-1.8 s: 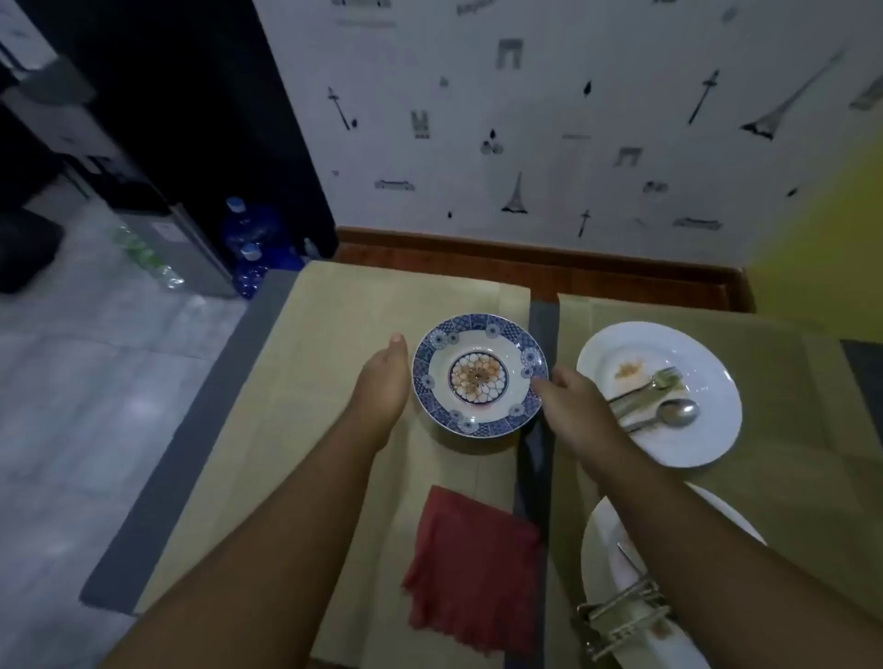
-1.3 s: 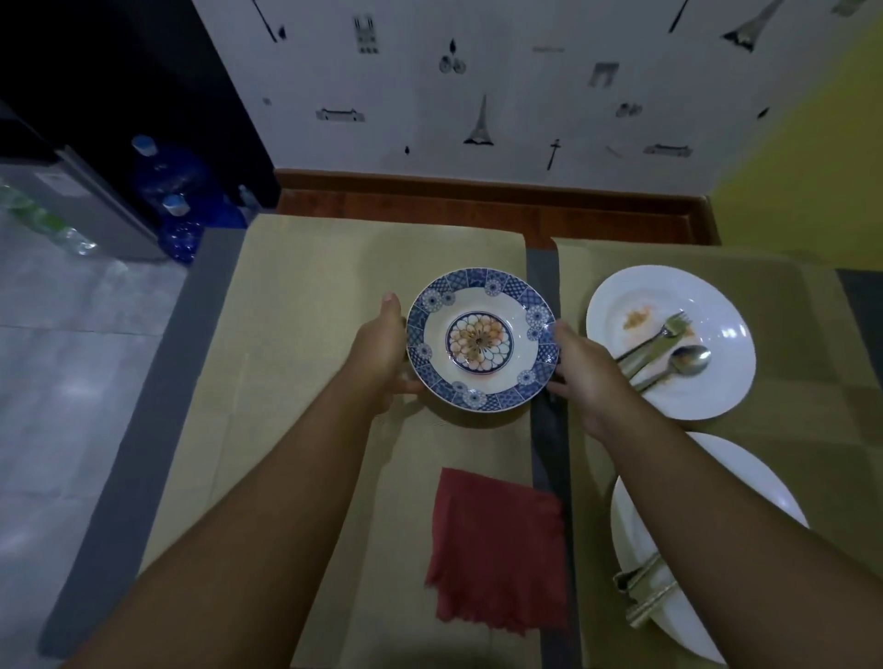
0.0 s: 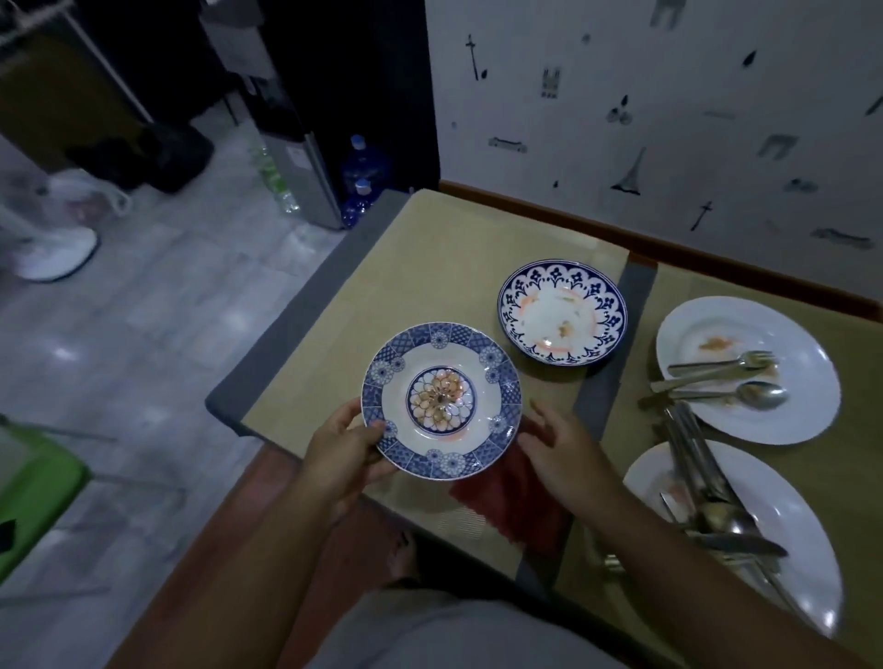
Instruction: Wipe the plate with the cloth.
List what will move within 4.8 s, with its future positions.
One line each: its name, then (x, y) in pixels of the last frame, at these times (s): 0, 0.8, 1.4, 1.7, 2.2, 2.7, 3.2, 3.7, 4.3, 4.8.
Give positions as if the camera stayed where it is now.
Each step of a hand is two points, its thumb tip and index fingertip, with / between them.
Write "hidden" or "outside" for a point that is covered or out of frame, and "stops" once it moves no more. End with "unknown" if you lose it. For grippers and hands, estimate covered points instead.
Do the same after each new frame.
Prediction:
blue-rimmed plate with flower centre: (441, 400) (410, 407) (451, 403) (454, 404) (464, 423) (463, 415) (468, 410) (485, 427) (461, 425) (447, 409)
red cloth: (510, 497) (544, 430) (432, 421) (435, 417) (478, 436) (478, 434) (457, 437) (438, 433) (455, 389) (446, 467)
left hand: (385, 425)/(383, 401) (358, 430)/(359, 408) (392, 426)/(397, 398) (394, 424)/(398, 395) (407, 440)/(407, 411) (405, 436)/(407, 405) (408, 430)/(409, 401) (416, 442)/(424, 413) (399, 444)/(407, 413) (386, 431)/(391, 401)
right hand: (515, 427)/(520, 397) (548, 428)/(538, 419) (429, 445)/(426, 413) (430, 446)/(419, 410) (471, 452)/(458, 437) (478, 443)/(462, 431) (432, 447)/(438, 438) (442, 459)/(418, 427) (463, 422)/(444, 393) (453, 472)/(423, 446)

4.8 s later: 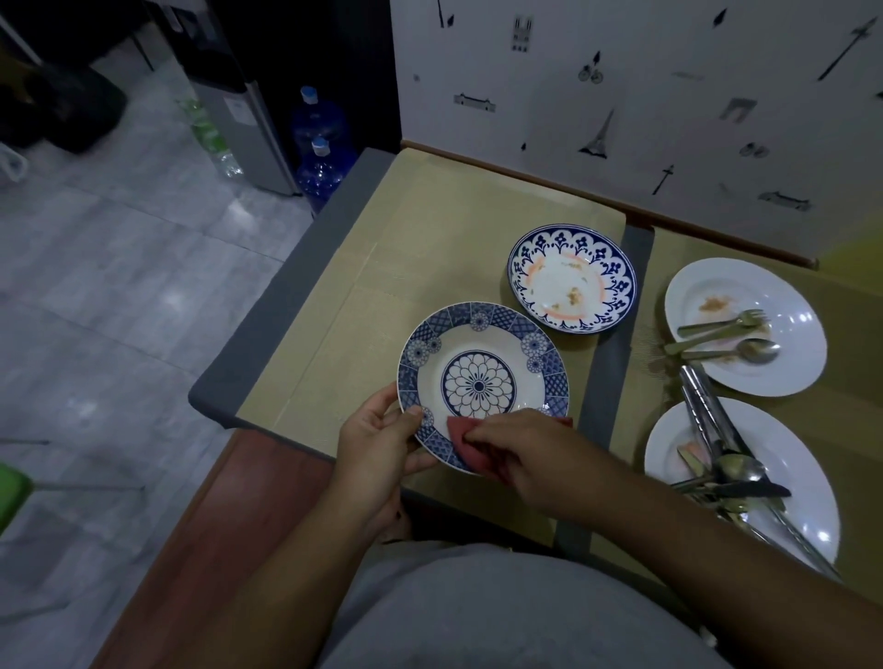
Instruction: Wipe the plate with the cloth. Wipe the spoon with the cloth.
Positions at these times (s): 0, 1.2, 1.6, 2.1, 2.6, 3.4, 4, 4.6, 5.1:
blue-rimmed plate with flower centre: (481, 386) (458, 353) (473, 381) (440, 375) (392, 303) (356, 352) stops
red cloth: (473, 444) (570, 269) (457, 373) (449, 388) (459, 328) (434, 386) (542, 418) (802, 510) (843, 531)
left hand: (421, 414)/(421, 382) (413, 358)/(428, 365) (413, 382)/(437, 383) (390, 378)/(410, 374) (364, 348)/(382, 330) (326, 418)/(343, 399) (485, 425)/(492, 391) (714, 495)/(692, 484) (699, 469)/(690, 477)
right hand: (498, 451)/(462, 427) (587, 296)/(572, 238) (464, 413)/(439, 362) (470, 415)/(444, 370) (478, 350)/(451, 298) (451, 403)/(433, 371) (556, 440)/(548, 399) (826, 566)/(827, 491) (844, 556)/(854, 501)

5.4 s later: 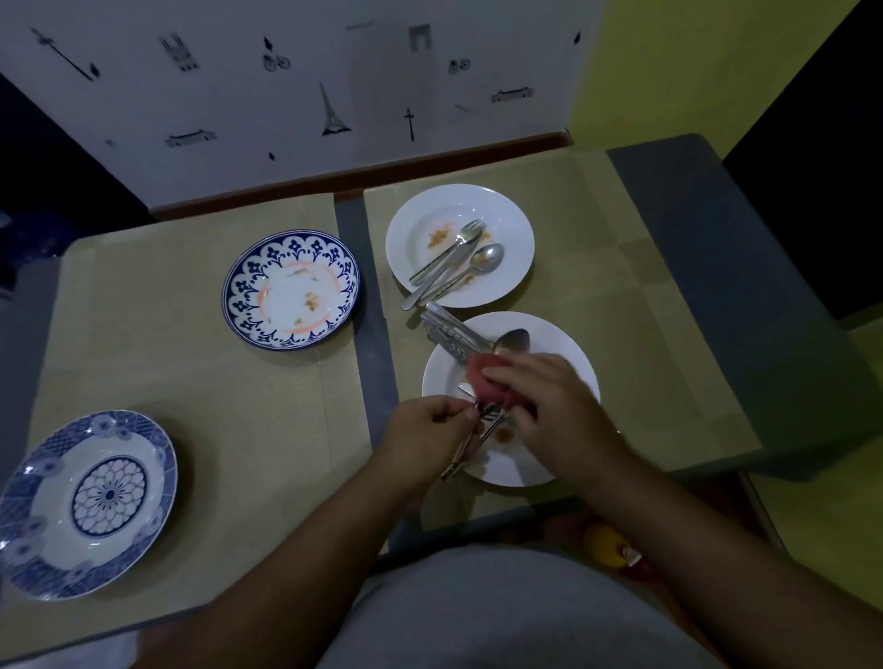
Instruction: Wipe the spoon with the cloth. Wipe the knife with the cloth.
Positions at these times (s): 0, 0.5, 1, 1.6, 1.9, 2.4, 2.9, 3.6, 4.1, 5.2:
red cloth: (490, 379) (447, 396) (430, 363) (386, 400) (383, 399) (376, 385) (375, 404) (349, 403) (368, 409) (556, 437)
metal spoon: (483, 390) (443, 431) (419, 422) (391, 441) (387, 445) (377, 443) (372, 459) (341, 444) (332, 447) (328, 439)
metal table knife: (522, 389) (522, 389) (522, 389) (522, 389) (522, 389) (522, 389) (522, 389) (522, 389) (522, 389) (493, 408)
left hand: (469, 412)/(481, 417) (430, 431)/(448, 431) (398, 446)/(416, 436) (386, 453)/(411, 435) (376, 460)/(401, 442) (362, 455)/(381, 449) (361, 472)/(373, 465) (336, 464)/(340, 453) (328, 465)/(324, 464) (471, 421)/(475, 415)
right hand: (518, 408)/(490, 369) (468, 423)/(445, 384) (451, 388)/(430, 356) (421, 431)/(385, 402) (421, 431)/(387, 400) (402, 410)/(373, 370) (406, 438)/(378, 408) (375, 425)/(346, 389) (377, 425)/(358, 381) (563, 415)/(528, 389)

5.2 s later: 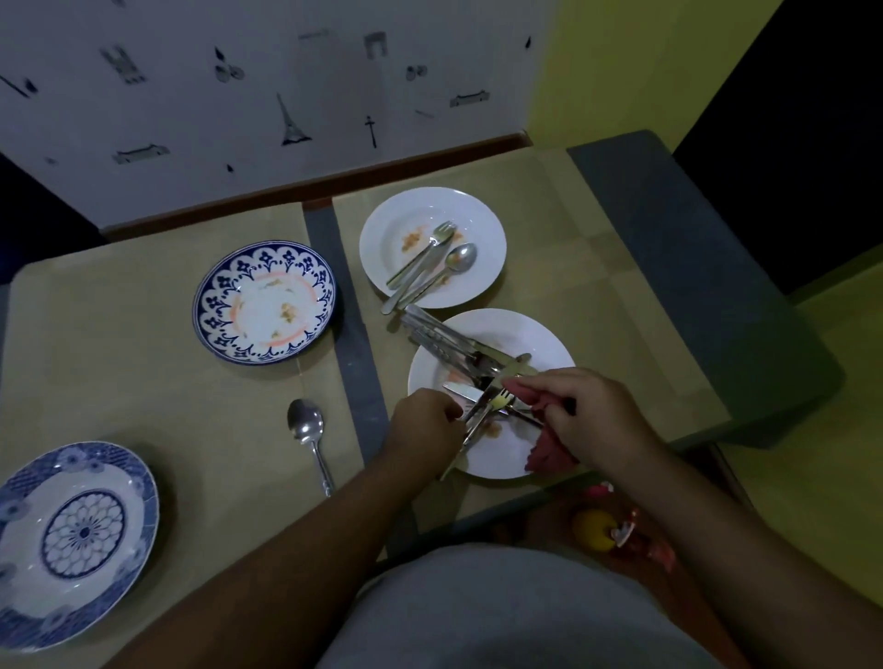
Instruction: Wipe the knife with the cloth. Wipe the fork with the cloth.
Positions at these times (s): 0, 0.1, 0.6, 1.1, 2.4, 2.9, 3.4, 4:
red cloth: (544, 425) (545, 418) (446, 396) (462, 345) (444, 338) (311, 447) (253, 492) (223, 502)
metal table knife: (479, 404) (477, 403) (456, 392) (428, 422) (389, 431) (271, 486) (211, 518) (209, 501)
left hand: (460, 418)/(462, 412) (459, 415)/(461, 407) (441, 425)/(460, 420) (417, 446)/(435, 435) (385, 458)/(401, 441) (286, 507)/(288, 497) (227, 529)/(227, 524) (236, 560)/(228, 505)
right hand: (549, 403)/(513, 381) (546, 400)/(517, 375) (461, 425)/(438, 400) (485, 353)/(462, 353) (464, 347)/(443, 325) (339, 458)/(309, 438) (287, 495)/(257, 490) (248, 506)/(227, 506)

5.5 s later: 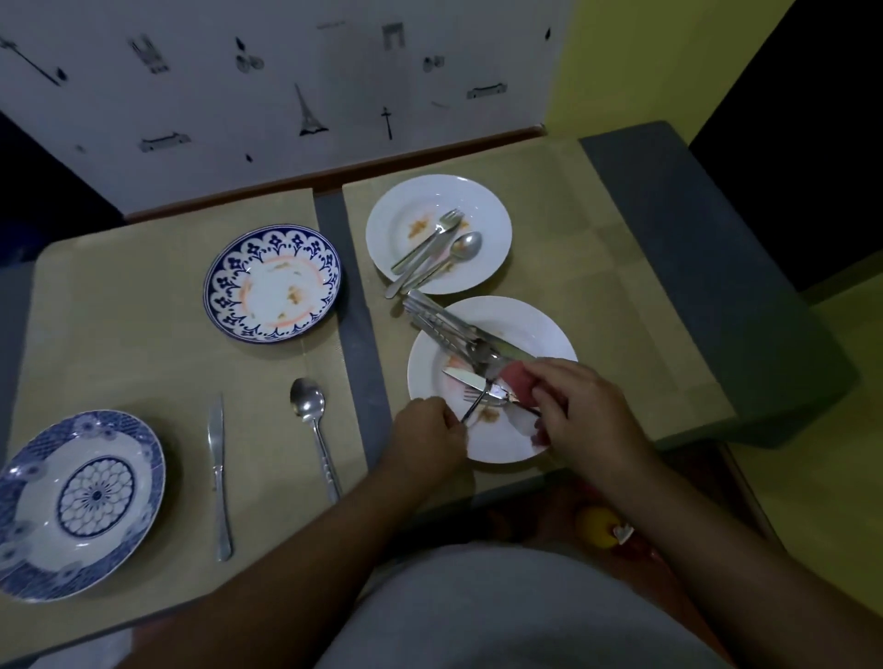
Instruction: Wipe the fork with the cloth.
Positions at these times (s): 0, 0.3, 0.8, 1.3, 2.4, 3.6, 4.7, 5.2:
red cloth: (521, 386) (482, 392) (454, 386) (475, 341) (484, 332) (343, 387) (287, 443) (297, 419)
metal fork: (472, 407) (477, 405) (453, 410) (429, 395) (416, 404) (291, 454) (233, 470) (220, 469)
left hand: (464, 422)/(460, 427) (469, 428)/(475, 424) (446, 436)/(458, 429) (429, 421)/(438, 407) (418, 422)/(434, 406) (317, 459)/(323, 448) (264, 474)/(268, 466) (259, 442)/(257, 435)
right hand: (539, 391)/(523, 360) (507, 403)/(481, 374) (479, 406)/(451, 387) (494, 352)/(480, 324) (508, 339)/(486, 315) (365, 395)/(342, 372) (309, 447)/(285, 430) (321, 425)/(297, 409)

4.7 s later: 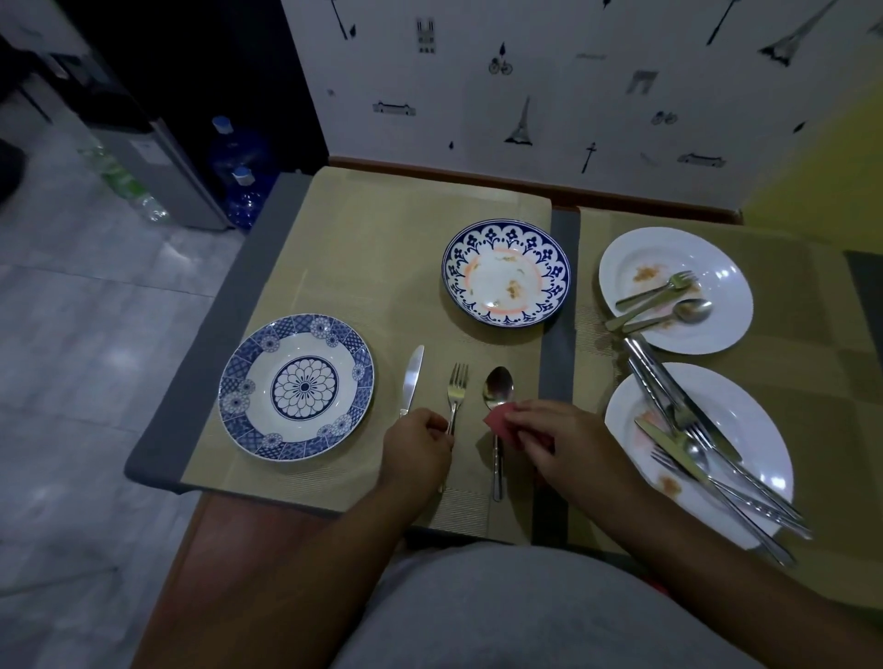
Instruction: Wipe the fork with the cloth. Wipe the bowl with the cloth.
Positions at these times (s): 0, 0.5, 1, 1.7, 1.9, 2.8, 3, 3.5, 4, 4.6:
red cloth: (502, 423) (521, 407) (535, 323) (537, 299) (547, 314) (508, 399) (558, 337) (556, 396) (577, 365) (529, 422)
metal fork: (451, 425) (458, 421) (455, 446) stops
white bowl with navy patterned rim: (505, 273) (505, 273) (507, 273) (513, 319) (533, 360) (563, 386) (550, 378) stops
left hand: (444, 437)/(448, 430) (459, 408)/(456, 400) (485, 318)/(487, 323) (469, 353)/(467, 334) (484, 393)/(482, 353) (499, 420)/(505, 376) (489, 420)/(489, 369) (480, 408)/(482, 363) (492, 409)/(490, 363) (491, 414)/(491, 367)
right hand: (521, 437)/(505, 411) (540, 423)/(526, 398) (551, 332)/(539, 304) (549, 315)/(533, 287) (564, 326)/(544, 312) (526, 437)/(493, 392) (575, 351)/(557, 333) (541, 407)/(529, 386) (572, 375)/(565, 344) (533, 440)/(512, 403)

